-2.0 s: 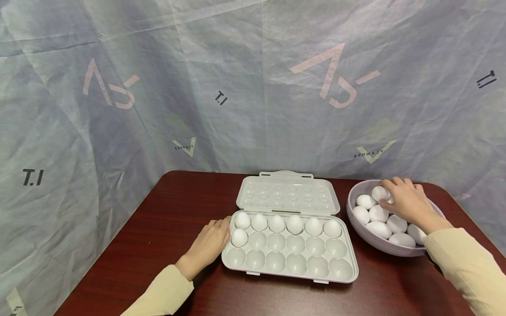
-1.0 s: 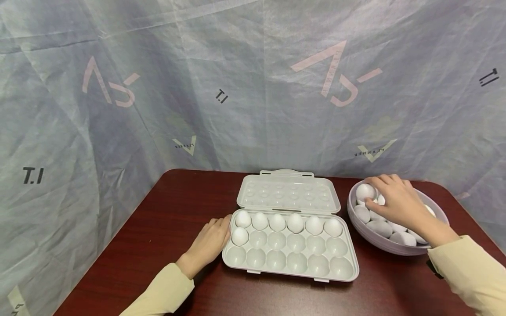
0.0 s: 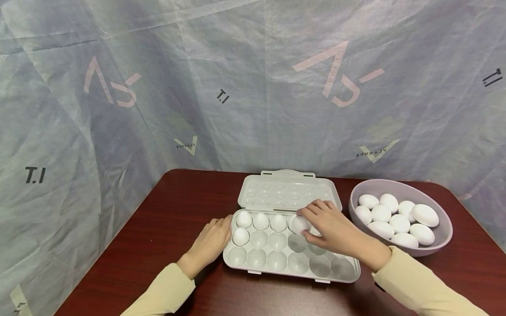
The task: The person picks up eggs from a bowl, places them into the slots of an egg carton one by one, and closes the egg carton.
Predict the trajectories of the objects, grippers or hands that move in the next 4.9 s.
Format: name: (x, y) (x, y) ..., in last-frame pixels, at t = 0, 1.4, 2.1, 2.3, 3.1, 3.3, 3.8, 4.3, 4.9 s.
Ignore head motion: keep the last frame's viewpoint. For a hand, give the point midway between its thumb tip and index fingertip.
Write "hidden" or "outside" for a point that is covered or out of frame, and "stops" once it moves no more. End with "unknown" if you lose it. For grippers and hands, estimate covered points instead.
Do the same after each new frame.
white egg: (300, 225) (260, 238) stops
right hand: (301, 224) (260, 237) (258, 238) (259, 238) (270, 228) (281, 223) (323, 210) (365, 203) (399, 207)

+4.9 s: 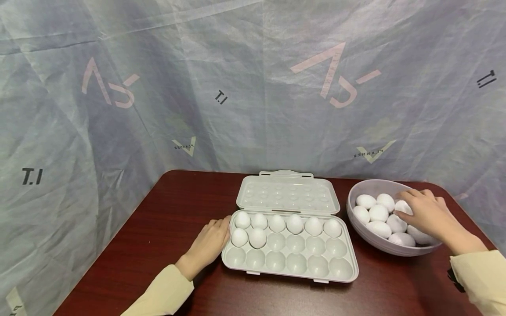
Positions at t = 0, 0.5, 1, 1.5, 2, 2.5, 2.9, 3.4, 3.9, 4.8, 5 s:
white egg: (421, 214) (419, 213) (419, 214) (415, 213) (412, 211) (403, 205) (385, 203) (352, 207) (317, 224) (284, 236) (279, 238)
right hand: (396, 206) (413, 209) (420, 211) (413, 210) (409, 207) (400, 205) (382, 204) (351, 209) (318, 223) (282, 238) (277, 240)

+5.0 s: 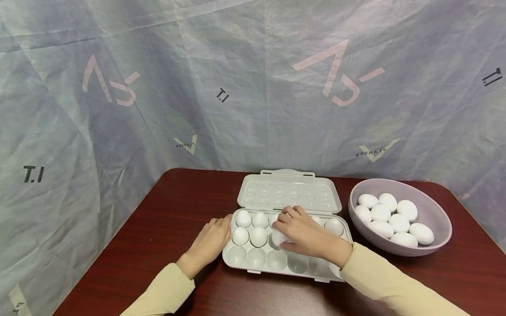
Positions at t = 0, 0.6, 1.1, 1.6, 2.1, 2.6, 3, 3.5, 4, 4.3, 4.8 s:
right hand: (279, 239) (275, 242) (275, 243) (276, 242) (290, 228) (328, 212) (355, 208) (364, 211) stops

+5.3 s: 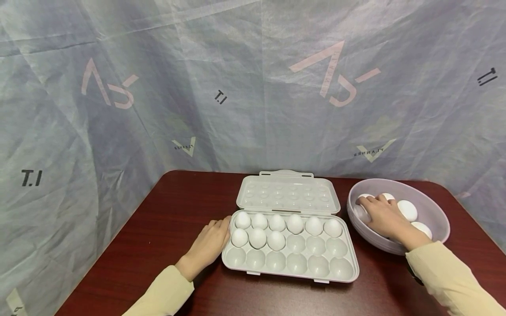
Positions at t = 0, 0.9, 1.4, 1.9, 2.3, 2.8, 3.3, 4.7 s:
white egg: (361, 213) (366, 207) (365, 198) (351, 199) (333, 209) (313, 224) (302, 234) (295, 241)
right hand: (363, 212) (366, 208) (365, 199) (350, 198) (333, 210) (310, 225) (300, 238) (294, 246)

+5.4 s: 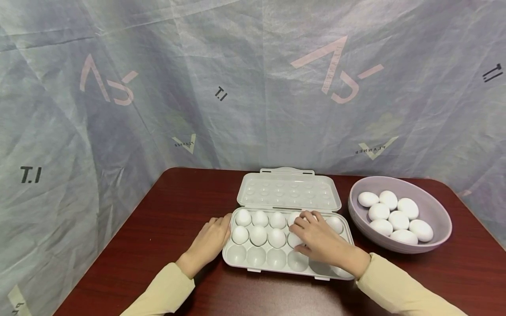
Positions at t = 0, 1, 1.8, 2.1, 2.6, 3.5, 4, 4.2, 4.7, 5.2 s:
right hand: (294, 241) (330, 209) (374, 203) (378, 205) (380, 208) (376, 211) (374, 211) (374, 211) (375, 208) (376, 203)

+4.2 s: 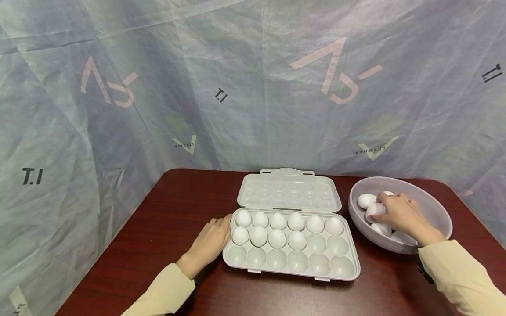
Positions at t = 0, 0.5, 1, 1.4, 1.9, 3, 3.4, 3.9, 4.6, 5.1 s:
white egg: (376, 212) (377, 210) (377, 205) (371, 200) (352, 204) (322, 236) (318, 240) stops
right hand: (374, 211) (375, 209) (376, 204) (371, 201) (352, 205) (322, 238) (318, 242) (316, 244) (317, 244) (319, 239)

